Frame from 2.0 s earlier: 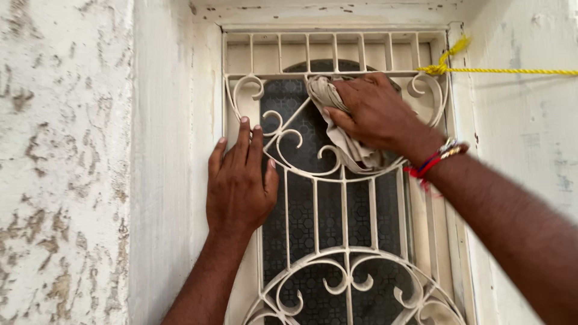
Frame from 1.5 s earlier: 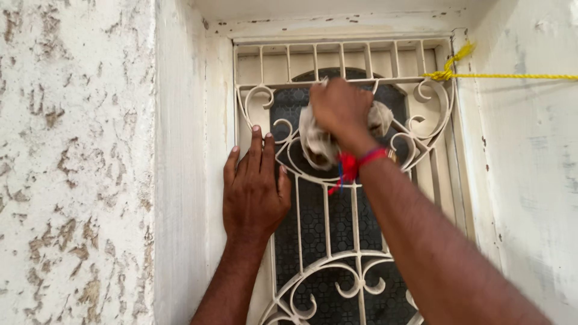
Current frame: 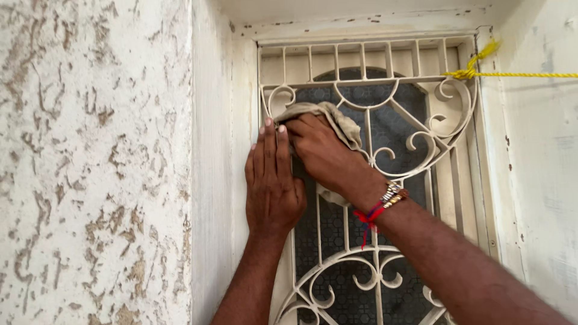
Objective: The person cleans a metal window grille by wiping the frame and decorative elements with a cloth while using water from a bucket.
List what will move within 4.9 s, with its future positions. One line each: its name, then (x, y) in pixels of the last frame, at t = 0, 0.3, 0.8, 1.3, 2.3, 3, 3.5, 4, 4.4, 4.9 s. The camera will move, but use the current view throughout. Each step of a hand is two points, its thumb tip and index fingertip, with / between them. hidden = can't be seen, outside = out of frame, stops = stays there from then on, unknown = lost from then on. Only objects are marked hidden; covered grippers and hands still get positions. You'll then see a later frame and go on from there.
beige cleaning cloth: (330, 131) (337, 129) (354, 151) (350, 160) (420, 202) (408, 226) (299, 165) (288, 146) (278, 137) (294, 167)
left hand: (286, 174)/(280, 128) (291, 178)/(289, 131) (295, 176)/(291, 137) (294, 179)/(288, 133) (390, 176)/(386, 159) (397, 222)/(419, 209) (339, 156)/(337, 130) (315, 162)/(315, 137) (324, 128)/(316, 120) (321, 165)/(310, 160)
right hand: (293, 146)/(282, 133) (325, 162)/(308, 149) (342, 184)/(336, 171) (328, 179)/(315, 157) (422, 157)/(396, 125) (410, 112)/(402, 103) (406, 161)/(402, 139) (391, 117)/(404, 81) (390, 120)/(408, 122) (390, 127)/(407, 118)

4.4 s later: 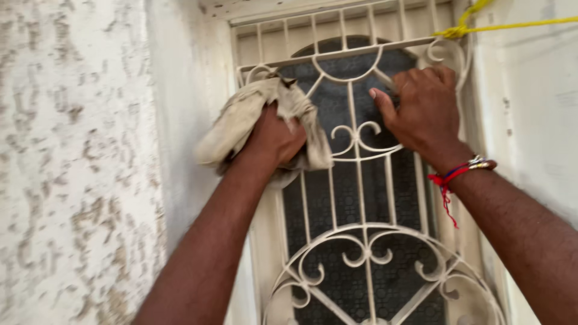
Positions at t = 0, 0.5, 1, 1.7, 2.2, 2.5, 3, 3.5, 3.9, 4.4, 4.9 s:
beige cleaning cloth: (262, 122) (279, 151) (235, 125) (284, 148) (283, 149) (274, 129) (275, 197) (273, 210) (243, 153) (270, 237) (287, 296)
left hand: (307, 108)/(301, 101) (304, 147)/(296, 143) (244, 125)/(236, 113) (301, 143)/(295, 146) (315, 142)/(311, 146) (317, 130)/(314, 134) (300, 195)/(295, 195) (297, 210)/(293, 209) (295, 219)/(292, 219) (279, 265)/(277, 264) (270, 267)/(269, 268)
right hand: (375, 94)/(396, 94) (375, 101)/(395, 90) (378, 107)/(395, 93) (372, 102)/(395, 92) (374, 103)/(396, 95) (374, 103)/(396, 94) (364, 104)/(395, 96) (368, 105)/(398, 94) (368, 104)/(396, 94) (373, 108)/(398, 96) (378, 111)/(398, 92)

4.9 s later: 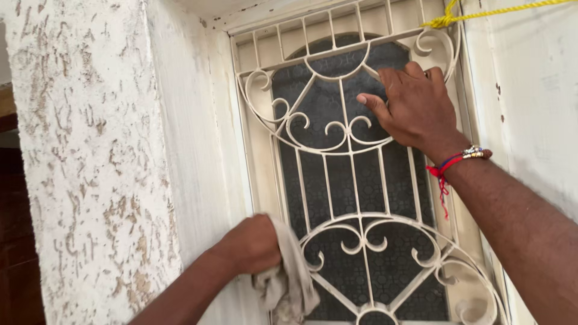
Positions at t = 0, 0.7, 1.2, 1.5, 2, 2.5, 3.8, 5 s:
beige cleaning cloth: (289, 275) (302, 181) (312, 169) (311, 188) (342, 185) (364, 189) (337, 221) (374, 247)
left hand: (272, 250)/(273, 251) (298, 172)/(295, 165) (312, 149)/(311, 150) (303, 169)/(300, 167) (352, 195)/(347, 177) (353, 175)/(350, 167) (339, 172)/(340, 161) (368, 161)/(360, 164)
right hand: (362, 101)/(382, 81) (359, 101)/(381, 82) (357, 99)/(380, 81) (357, 100)/(380, 81) (359, 99)/(382, 79) (359, 98)/(381, 78) (362, 113)/(382, 71) (377, 134)/(384, 89)

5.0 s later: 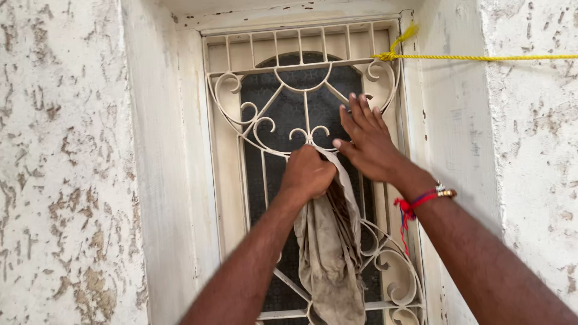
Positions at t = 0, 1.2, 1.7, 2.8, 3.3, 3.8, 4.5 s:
beige cleaning cloth: (330, 239) (332, 236) (347, 144) (343, 183) (362, 139) (375, 140) (379, 106)
left hand: (328, 165)/(321, 167) (317, 184)/(328, 178) (290, 165)/(276, 149) (297, 159)/(280, 154) stops
right hand: (335, 142)/(343, 105) (345, 182)/(341, 180) (306, 147)/(304, 124) (342, 163)/(309, 146) (358, 130)/(357, 124) (387, 139)/(372, 131) (383, 112)/(388, 117)

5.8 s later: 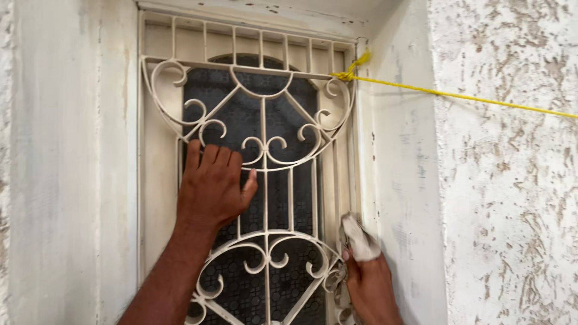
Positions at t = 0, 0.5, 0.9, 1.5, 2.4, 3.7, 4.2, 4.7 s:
beige cleaning cloth: (359, 242) (341, 123) (356, 192) (355, 159) (351, 161) (319, 206) (306, 250) (288, 221)
left hand: (253, 171)/(231, 169) (255, 173)/(231, 169) (255, 174)/(230, 169) (253, 173)/(230, 167) (251, 171)/(231, 164) (252, 172)/(232, 168) (249, 169)/(234, 166) (238, 189)/(232, 154)
right hand: (348, 251)/(351, 232) (356, 118)/(352, 107) (373, 188)/(368, 176) (365, 130)/(367, 130) (331, 155)/(352, 129) (307, 186)/(315, 190) (302, 227)/(315, 229) (284, 205)/(294, 210)

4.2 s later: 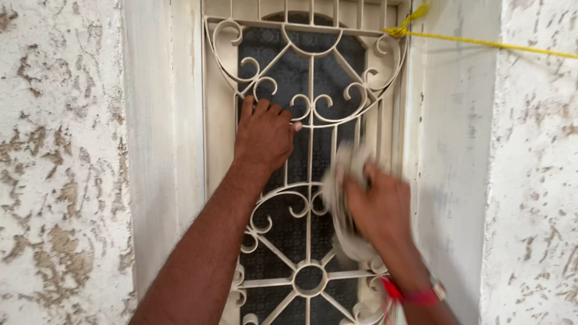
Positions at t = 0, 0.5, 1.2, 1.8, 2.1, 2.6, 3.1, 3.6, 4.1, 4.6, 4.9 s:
beige cleaning cloth: (348, 199) (330, 175) (313, 155) (292, 144) (285, 180) (254, 175) (225, 131) (230, 197) (296, 258) (269, 241) (256, 262)
left hand: (297, 124)/(283, 121) (288, 140)/(283, 109) (255, 213)/(231, 200) (254, 216)/(231, 202) (253, 218)/(230, 202) (253, 229)/(233, 204) (249, 246)/(231, 221) (211, 250)/(214, 226) (230, 223)/(237, 187) (228, 216)/(232, 205) (225, 194)/(230, 190)
right hand: (345, 178)/(357, 182) (327, 160)/(337, 165) (298, 153)/(317, 130) (276, 163)/(276, 159) (280, 199)/(281, 193) (254, 195)/(257, 189) (222, 128)/(229, 111) (217, 233)/(218, 209) (312, 278)/(307, 265) (264, 269)/(252, 249) (263, 307)/(248, 282)

